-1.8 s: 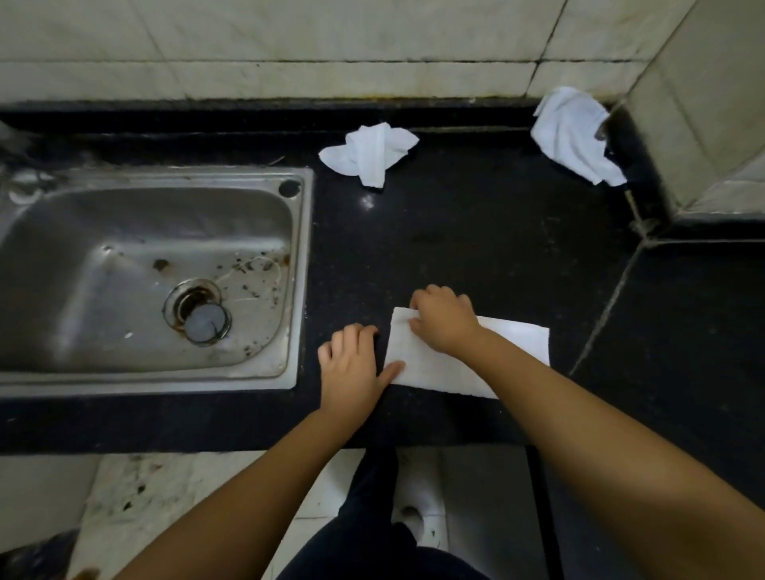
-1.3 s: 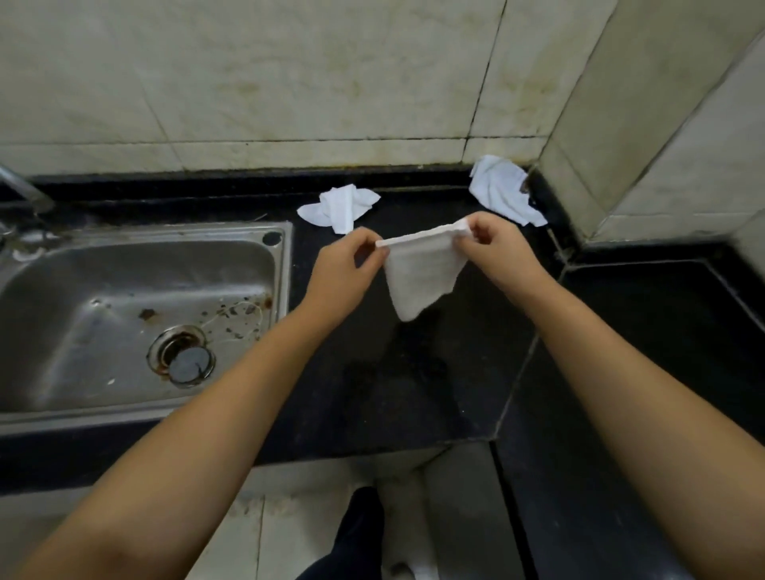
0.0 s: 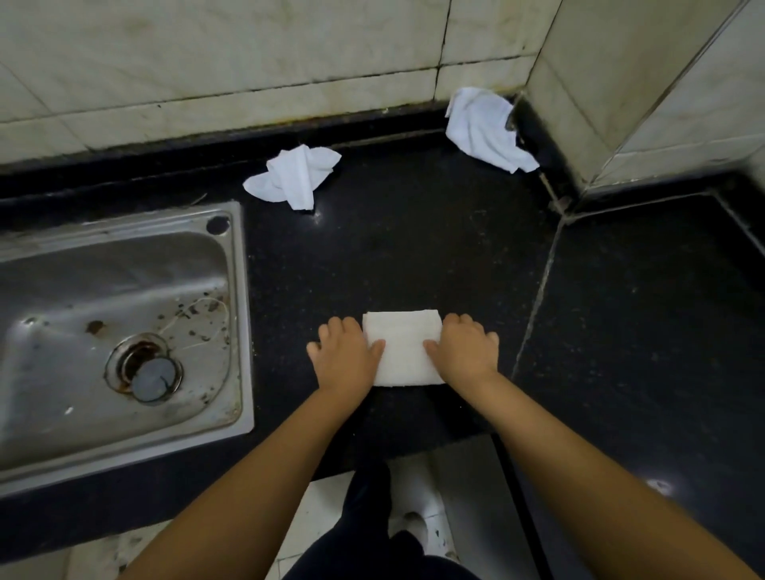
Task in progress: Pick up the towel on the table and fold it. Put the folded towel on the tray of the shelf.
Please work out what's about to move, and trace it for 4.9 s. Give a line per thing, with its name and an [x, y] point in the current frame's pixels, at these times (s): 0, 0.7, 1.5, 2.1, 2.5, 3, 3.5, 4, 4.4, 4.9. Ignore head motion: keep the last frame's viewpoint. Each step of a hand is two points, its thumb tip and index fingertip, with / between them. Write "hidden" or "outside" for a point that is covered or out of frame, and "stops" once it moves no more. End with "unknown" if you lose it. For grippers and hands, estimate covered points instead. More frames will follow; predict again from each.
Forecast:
white towel: [403, 348] [530, 414] hidden hidden hidden hidden hidden hidden hidden hidden
left hand: [377, 332]/[355, 327] [479, 403]/[484, 383] unknown
right hand: [433, 333]/[449, 324] [585, 429]/[582, 413] unknown

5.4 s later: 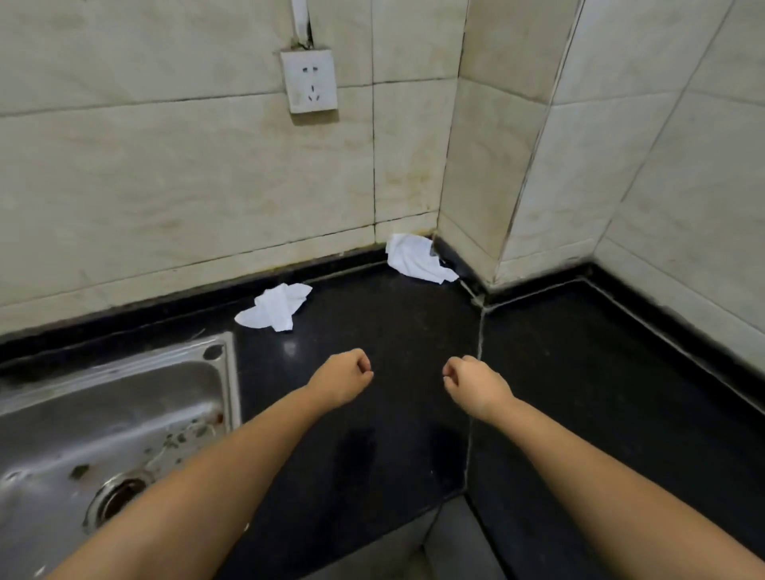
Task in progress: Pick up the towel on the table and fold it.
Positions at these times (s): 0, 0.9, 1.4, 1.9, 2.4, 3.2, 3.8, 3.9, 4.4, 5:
white towel: [416, 258] [413, 268] [407, 344] [403, 352] [409, 295] [408, 408] [403, 414] [397, 399] [364, 332] [373, 385]
left hand: [370, 372]/[367, 373] [407, 277]/[409, 275] [399, 336]/[412, 322] [373, 310]/[365, 313] [346, 296]/[347, 300] [355, 376]/[352, 383] [353, 414]/[335, 398] [351, 396]/[343, 394] [351, 351]/[353, 353] [353, 359]/[348, 368]
right hand: [445, 375]/[444, 374] [439, 284]/[437, 279] [407, 329]/[398, 327] [437, 322]/[438, 318] [472, 294]/[468, 293] [459, 382]/[455, 385] [354, 380]/[356, 375] [355, 358]/[357, 358] [393, 342]/[389, 338] [389, 353]/[389, 353]

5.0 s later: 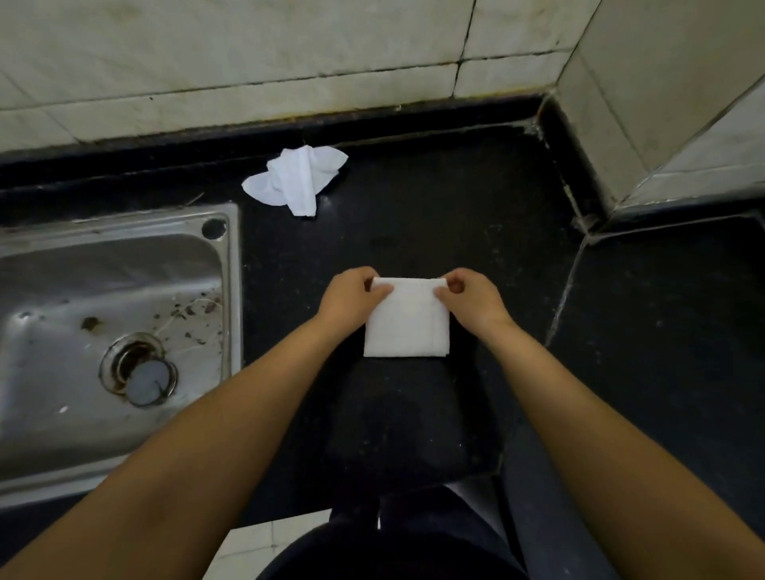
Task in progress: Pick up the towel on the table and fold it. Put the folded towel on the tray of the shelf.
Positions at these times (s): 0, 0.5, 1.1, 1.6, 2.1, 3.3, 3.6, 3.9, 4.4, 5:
white towel: [408, 318] [402, 319] outside outside hidden hidden hidden hidden hidden hidden
left hand: [389, 283]/[380, 295] [379, 305]/[364, 299] [624, 574]/[638, 567] unknown
right hand: [438, 284]/[438, 282] [432, 311]/[445, 304] outside unknown

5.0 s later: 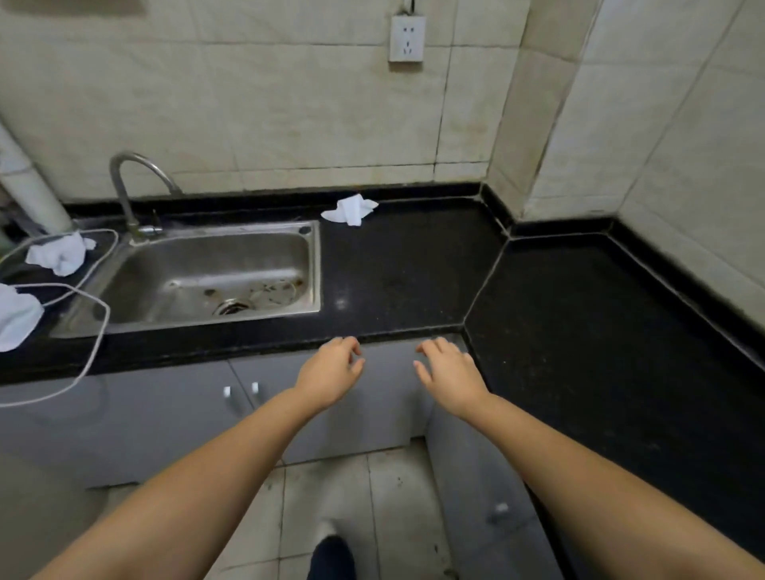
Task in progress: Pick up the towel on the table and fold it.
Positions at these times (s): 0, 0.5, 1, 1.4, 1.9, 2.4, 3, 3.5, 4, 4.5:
white towel: [350, 210] [350, 210] [352, 207] [357, 195] [385, 199] [404, 176] [396, 273] [395, 278] stops
left hand: [361, 357]/[357, 356] [356, 244]/[356, 245] [349, 228]/[349, 222] [362, 215]/[365, 211] [391, 184]/[388, 185] [380, 175]/[372, 169] [362, 284]/[355, 290] [367, 273]/[352, 260] [357, 287]/[352, 287] [354, 280]/[350, 283]
right hand: [416, 359]/[417, 347] [391, 252]/[392, 249] [358, 219]/[363, 223] [369, 211]/[367, 212] [411, 163]/[408, 168] [448, 146]/[442, 149] [438, 278]/[435, 281] [413, 261]/[413, 251] [368, 263]/[367, 261] [364, 262]/[364, 261]

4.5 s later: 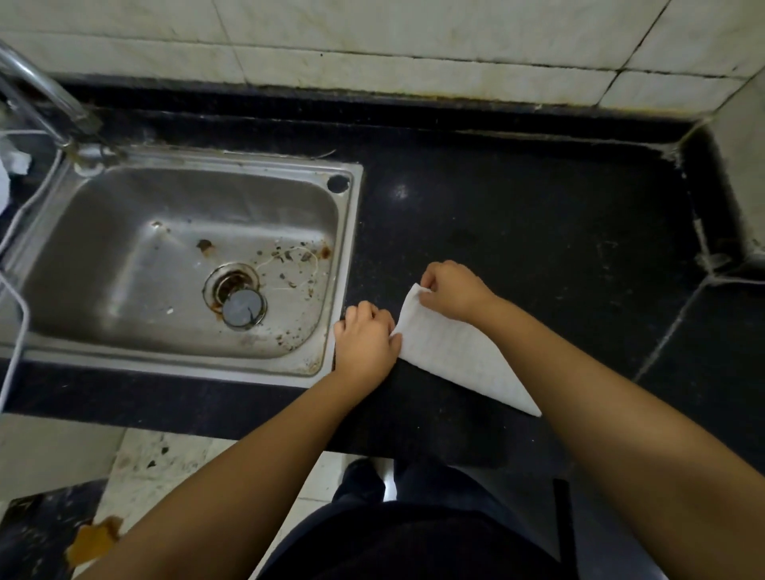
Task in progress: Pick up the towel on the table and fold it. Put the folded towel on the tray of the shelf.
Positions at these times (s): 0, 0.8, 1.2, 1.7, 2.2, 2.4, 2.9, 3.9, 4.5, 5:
white towel: [460, 350] [505, 329] [508, 309] [498, 311] [551, 415] outside hidden hidden hidden hidden
left hand: [397, 327]/[389, 326] [465, 357]/[466, 357] [492, 272]/[489, 274] [480, 293]/[458, 279] [537, 379]/[530, 343] [595, 562]/[593, 561] unknown
right hand: [421, 290]/[423, 280] [526, 378]/[522, 374] [545, 294]/[545, 297] [527, 310]/[547, 307] [578, 430]/[578, 433] outside unknown

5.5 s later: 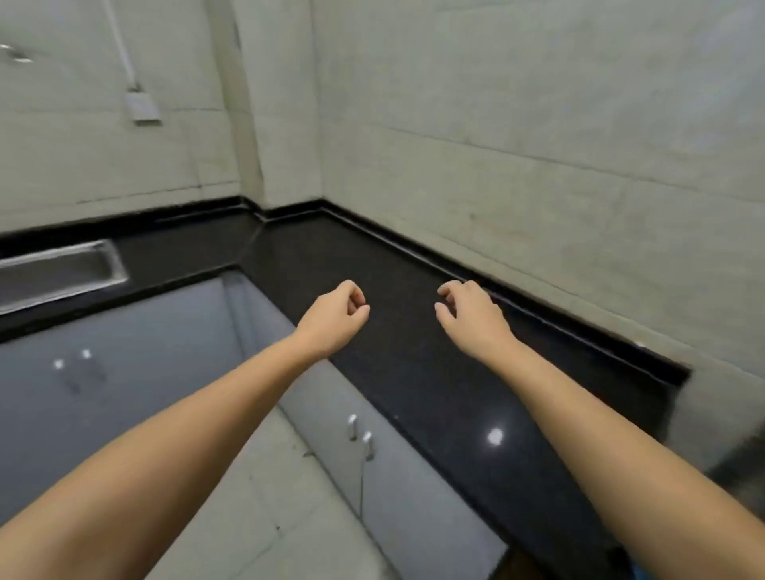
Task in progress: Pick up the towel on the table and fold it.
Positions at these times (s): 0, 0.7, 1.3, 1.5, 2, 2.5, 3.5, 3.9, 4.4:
white towel: hidden outside outside outside outside [1, 233] [180, 245] [186, 255] [186, 253]
left hand: [367, 306]/[362, 307] outside outside outside outside outside [151, 251]/[151, 252] [151, 253]/[151, 256] [156, 260]/[144, 267]
right hand: [437, 302]/[440, 291] [53, 303]/[55, 295] outside outside outside [26, 198]/[23, 198] [215, 243]/[210, 242] [214, 239]/[214, 242] [153, 254]/[152, 252]

